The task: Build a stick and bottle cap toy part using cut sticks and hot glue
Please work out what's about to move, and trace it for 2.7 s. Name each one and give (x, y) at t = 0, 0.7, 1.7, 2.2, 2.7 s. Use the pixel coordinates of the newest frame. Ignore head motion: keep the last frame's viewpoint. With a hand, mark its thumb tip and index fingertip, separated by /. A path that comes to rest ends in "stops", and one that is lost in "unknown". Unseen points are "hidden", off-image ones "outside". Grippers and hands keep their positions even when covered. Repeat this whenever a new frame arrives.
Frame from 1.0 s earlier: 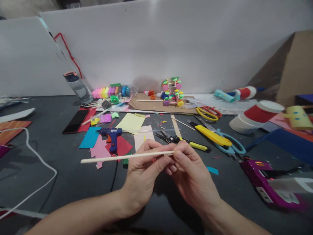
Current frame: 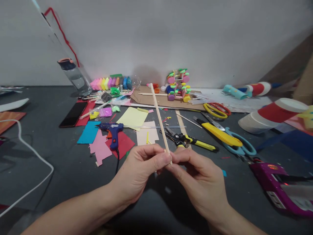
long wooden stick: (161, 124) (185, 132) (185, 132) (183, 132) (180, 132)
short wooden stick piece: hidden hidden (118, 142) (141, 141) (147, 136)
left hand: (175, 153)/(173, 162) (181, 172)/(181, 179) (123, 146)/(123, 147) (137, 141)/(139, 141) (147, 149)/(152, 147)
right hand: (164, 161)/(167, 167) (170, 163)/(181, 173) (164, 153)/(163, 156) unknown

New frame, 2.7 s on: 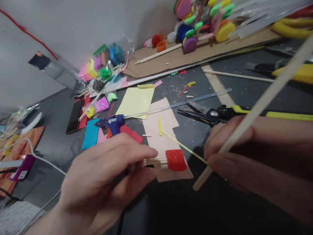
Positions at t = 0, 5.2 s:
left hand: (152, 163)/(160, 159) (108, 148)/(109, 142)

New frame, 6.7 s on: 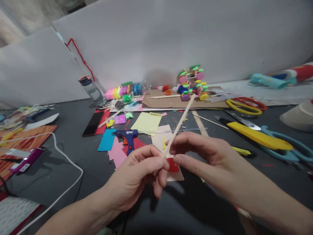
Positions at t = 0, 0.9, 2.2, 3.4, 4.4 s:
long wooden stick: (178, 127) (136, 122) (139, 124) (151, 120) (153, 123)
yellow and black cutting pliers: (237, 151) (205, 148) (207, 152) (181, 164) (186, 165)
left hand: (165, 156)/(164, 167) (137, 138)/(137, 148) (140, 137)/(142, 146) (145, 147)/(143, 153) (145, 145)/(143, 154)
right hand: (171, 153)/(167, 152) (217, 162)/(217, 145) (217, 172)/(208, 149) (198, 178)/(180, 152) (202, 180)/(184, 154)

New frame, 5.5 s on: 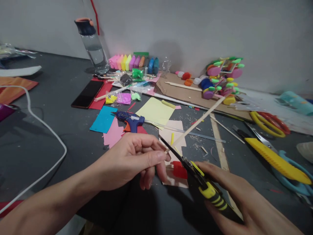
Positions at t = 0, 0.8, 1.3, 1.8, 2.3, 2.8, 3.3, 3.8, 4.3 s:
long wooden stick: (195, 125) (204, 126) (200, 123) (207, 126) (211, 128) (219, 130) (217, 129) (216, 129) (215, 132)
yellow and black cutting pliers: (198, 178) (192, 176) (191, 174) (192, 175) (192, 176) (191, 174) (193, 175) (193, 176) (193, 178)
left hand: (172, 154)/(166, 165) (166, 153)/(163, 174) (164, 155)/(161, 179) (166, 157)/(165, 170) (166, 160)/(165, 179) (163, 155)/(166, 170) (168, 158)/(172, 172) (170, 158)/(173, 172) (178, 166)/(173, 180)
right hand: (212, 195)/(195, 164) (205, 197)/(191, 167) (202, 193)/(190, 163) (203, 193)/(192, 163) (205, 197)/(194, 164) (201, 193)/(192, 162) (201, 193)/(193, 162) (202, 193)/(193, 162) (204, 198)/(196, 166)

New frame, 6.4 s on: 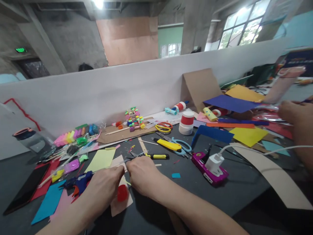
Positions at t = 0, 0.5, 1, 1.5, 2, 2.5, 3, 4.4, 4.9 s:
long wooden stick: (154, 165) (145, 172) (131, 183) stops
yellow and black cutting pliers: (150, 156) (150, 156) (143, 161) (143, 152) (136, 177) (136, 178) (137, 179) (138, 180) (140, 178)
short wooden stick piece: hidden (120, 162) (113, 164) (107, 168) (100, 172) (108, 165) hidden hidden (113, 170)
left hand: (116, 174)/(120, 180) (120, 162)/(124, 169) (109, 172)/(114, 174) (101, 171)/(106, 174) (108, 171)/(109, 171) (112, 174)/(111, 177) (111, 172)/(110, 171) (114, 172)/(113, 174) (113, 169)/(113, 172)
right hand: (125, 177)/(129, 170) (125, 159)/(128, 157) (141, 160)/(143, 153) (142, 162)/(137, 148) (139, 184)/(127, 166) (138, 183)/(130, 170) (138, 185)/(128, 169) (138, 183)/(132, 177) (138, 182)/(132, 174)

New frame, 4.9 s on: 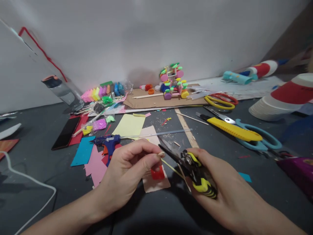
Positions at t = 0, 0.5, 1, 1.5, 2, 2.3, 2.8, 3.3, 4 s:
left hand: (160, 153)/(162, 159) (160, 155)/(162, 163) (160, 153)/(161, 158) (160, 156)/(158, 160) (160, 158)/(158, 163) (160, 155)/(162, 159) (160, 155)/(161, 164) (161, 154)/(163, 164) (163, 155)/(161, 165)
right hand: (191, 177)/(182, 163) (196, 178)/(189, 175) (192, 179)/(183, 167) (193, 181)/(182, 167) (193, 179)/(189, 177) (195, 182)/(183, 165) (196, 178)/(187, 173) (193, 181)/(189, 177) (192, 179)/(184, 170)

